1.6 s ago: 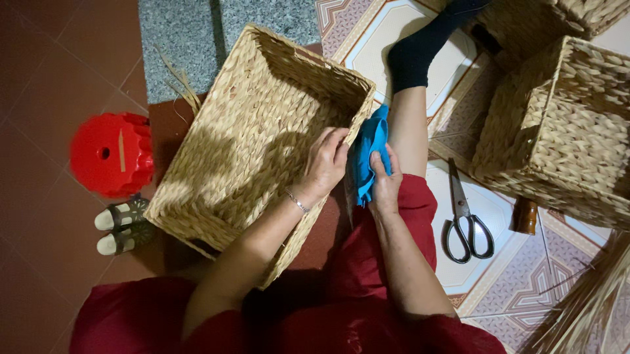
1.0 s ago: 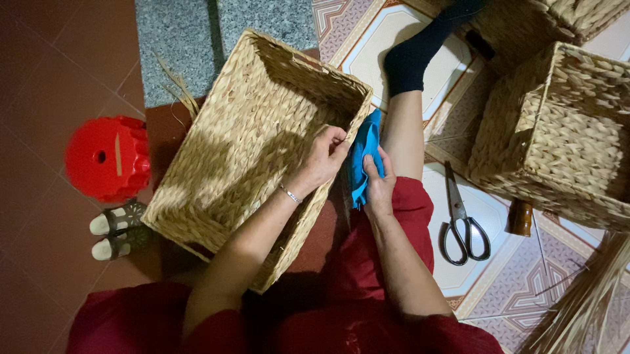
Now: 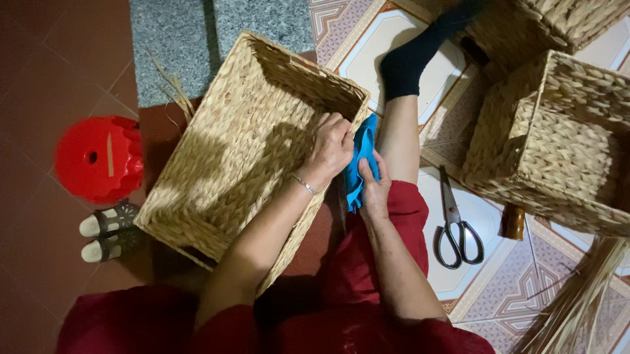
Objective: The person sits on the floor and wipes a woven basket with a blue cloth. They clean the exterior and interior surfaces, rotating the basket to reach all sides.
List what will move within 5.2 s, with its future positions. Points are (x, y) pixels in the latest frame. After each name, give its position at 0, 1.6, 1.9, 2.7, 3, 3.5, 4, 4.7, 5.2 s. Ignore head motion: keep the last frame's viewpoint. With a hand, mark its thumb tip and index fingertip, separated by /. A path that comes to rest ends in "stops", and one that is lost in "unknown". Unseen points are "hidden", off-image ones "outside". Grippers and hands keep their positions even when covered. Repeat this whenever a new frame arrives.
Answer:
rectangular woven basket: (253, 160) (204, 161) (198, 161) (219, 158) (219, 151) (220, 158) (223, 162) (202, 201) (231, 272)
blue cloth: (360, 161) (37, 204) (106, 76) (147, 23) (115, 106) (174, 13) (293, 74) (309, 213) (371, 223)
left hand: (351, 130)/(348, 131) (126, 211)/(128, 191) (121, 207)/(108, 186) (136, 205)/(130, 186) (135, 205)/(121, 183) (131, 198)/(137, 193) (127, 205)/(132, 200) (74, 243)/(73, 211) (132, 342)/(99, 321)
right hand: (362, 157)/(367, 144) (111, 202)/(34, 207) (138, 86)/(109, 83) (171, 35)/(137, 28) (154, 112)/(134, 107) (195, 46)/(171, 26) (302, 102)/(293, 75) (331, 246)/(302, 229) (381, 252)/(366, 229)

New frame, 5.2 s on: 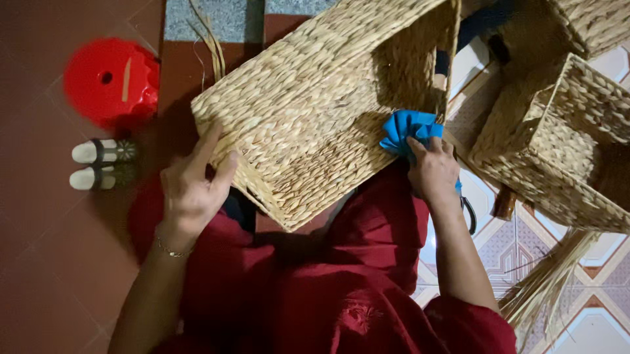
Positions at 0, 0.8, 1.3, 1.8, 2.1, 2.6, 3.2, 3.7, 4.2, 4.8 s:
rectangular woven basket: (330, 106) (288, 94) (300, 83) (310, 79) (299, 73) (310, 74) (310, 87) (309, 53) (301, 42) (298, 51)
blue cloth: (411, 135) (384, 106) (321, 148) (300, 164) (336, 141) (318, 160) (330, 87) (345, 113) (447, 92) (217, 93)
left hand: (232, 152)/(214, 120) (205, 151)/(201, 114) (206, 143)/(208, 111) (201, 115)/(214, 103) (195, 113)/(199, 87) (197, 113)/(201, 88) (199, 123)/(188, 85) (235, 113)/(190, 68) (257, 137)/(190, 84) (257, 150)/(190, 101)
right hand: (414, 163)/(406, 140) (382, 127)/(376, 114) (341, 161)/(338, 161) (315, 188)/(308, 171) (353, 158)/(338, 149) (332, 178)/(320, 166) (331, 56)/(327, 53) (345, 88)/(342, 80) (449, 107)/(460, 83) (264, 120)/(236, 93)

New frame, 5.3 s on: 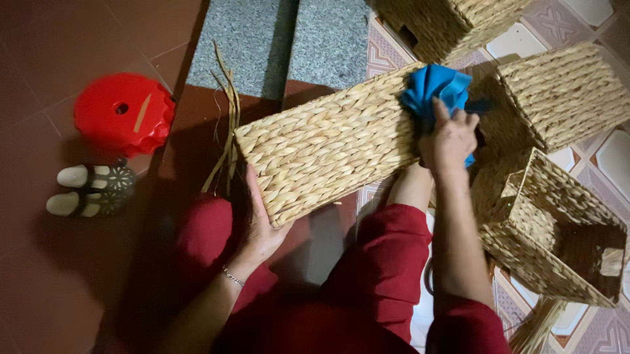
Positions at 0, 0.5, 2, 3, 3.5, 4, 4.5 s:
rectangular woven basket: (349, 143) (352, 143) (354, 146) (350, 141) (365, 140) (361, 138) (360, 141)
blue cloth: (437, 94) (285, 145) (276, 196) (263, 188) (419, 103) (335, 130) (370, 125)
left hand: (298, 211)/(251, 162) (291, 216)/(249, 181) (284, 218)/(252, 181) (288, 223)/(266, 193) (304, 211)/(261, 174) (295, 211)/(255, 179) (300, 216)/(256, 182)
right hand: (427, 132)/(428, 99) (324, 172)/(305, 154) (302, 229)/(291, 207) (306, 212)/(285, 198) (415, 143)/(413, 113) (378, 168)/(352, 145) (390, 164)/(374, 141)

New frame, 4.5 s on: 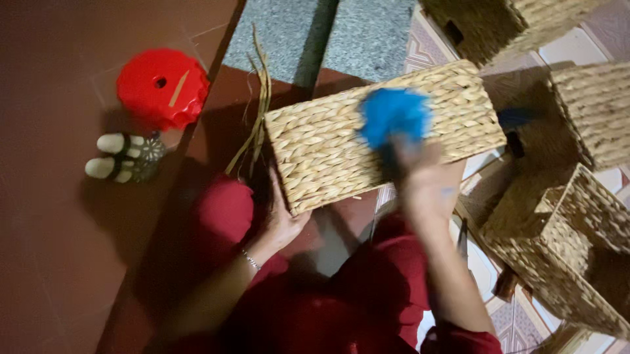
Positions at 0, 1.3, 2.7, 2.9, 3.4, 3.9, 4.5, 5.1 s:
rectangular woven basket: (382, 136) (374, 133) (366, 147) (366, 146) (357, 145) (349, 145) (325, 136) (318, 141)
blue cloth: (394, 119) (508, 134) (486, 167) (480, 180) (476, 179) (363, 129) (422, 109) (333, 133)
left hand: (311, 206)/(270, 166) (303, 144)/(273, 100) (303, 172)/(276, 138) (294, 180)/(272, 145) (296, 194)/(263, 169) (294, 205)/(259, 182) (273, 210)/(248, 176) (196, 271)/(200, 238)
right hand: (411, 163)/(397, 137) (514, 137)/(515, 125) (487, 175)/(498, 165) (479, 184)/(487, 174) (478, 179)/(489, 171) (357, 155)/(358, 136) (412, 143)/(414, 116) (347, 156)/(339, 145)

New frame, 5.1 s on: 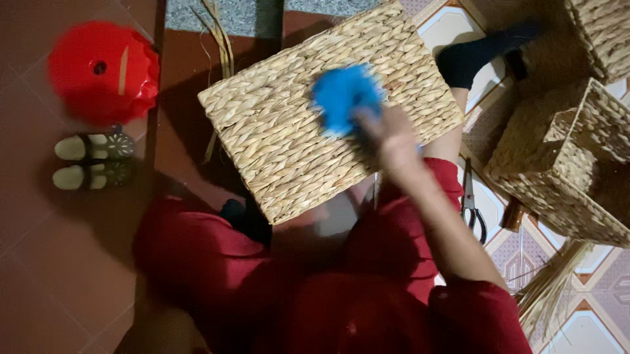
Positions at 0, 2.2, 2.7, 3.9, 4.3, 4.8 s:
rectangular woven basket: (332, 111) (351, 98) (343, 103) (340, 121) stops
blue cloth: (348, 98) (323, 127) (446, 95) (369, 163) (316, 210) (450, 124)
left hand: (242, 288)/(235, 253) (263, 85)/(230, 61) (261, 91)/(230, 64) (261, 113)/(222, 77) (260, 117)/(220, 81) (269, 121)/(223, 79)
right hand: (368, 123)/(357, 112) (346, 150)/(339, 141) (437, 132)/(441, 111) (377, 203)/(369, 180) (356, 241)/(332, 220) (426, 159)/(447, 132)

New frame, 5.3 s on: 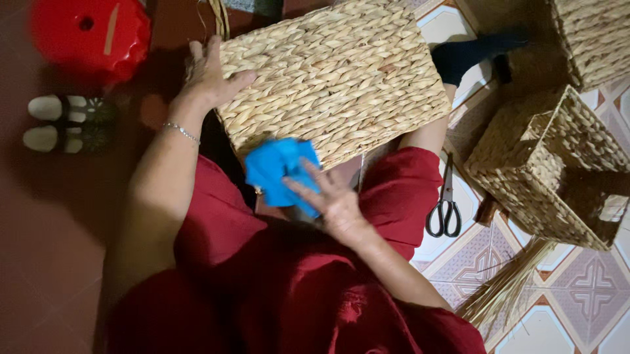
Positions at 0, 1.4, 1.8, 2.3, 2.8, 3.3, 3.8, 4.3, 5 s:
rectangular woven basket: (333, 90) (331, 84) (330, 88) (331, 85) (337, 67) (355, 54) (355, 56) (369, 37) (363, 46)
blue cloth: (285, 174) (380, 100) (304, 162) (459, 107) (457, 105) (438, 119) (445, 108) (483, 104) (263, 45)
left hand: (255, 79)/(212, 34) (240, 39)/(201, 22) (235, 51)/(202, 38) (235, 41)/(204, 44) (221, 20)/(218, 18) (255, 65)/(242, 38) (284, 105)/(271, 74) (287, 106)/(264, 62) (297, 119)/(230, 58)
right hand: (313, 207)/(293, 177) (385, 147)/(377, 109) (340, 187)/(314, 167) (456, 108)/(471, 87) (458, 108)/(466, 88) (442, 106)/(454, 92) (445, 100)/(459, 85) (478, 104)/(502, 91) (301, 82)/(278, 53)

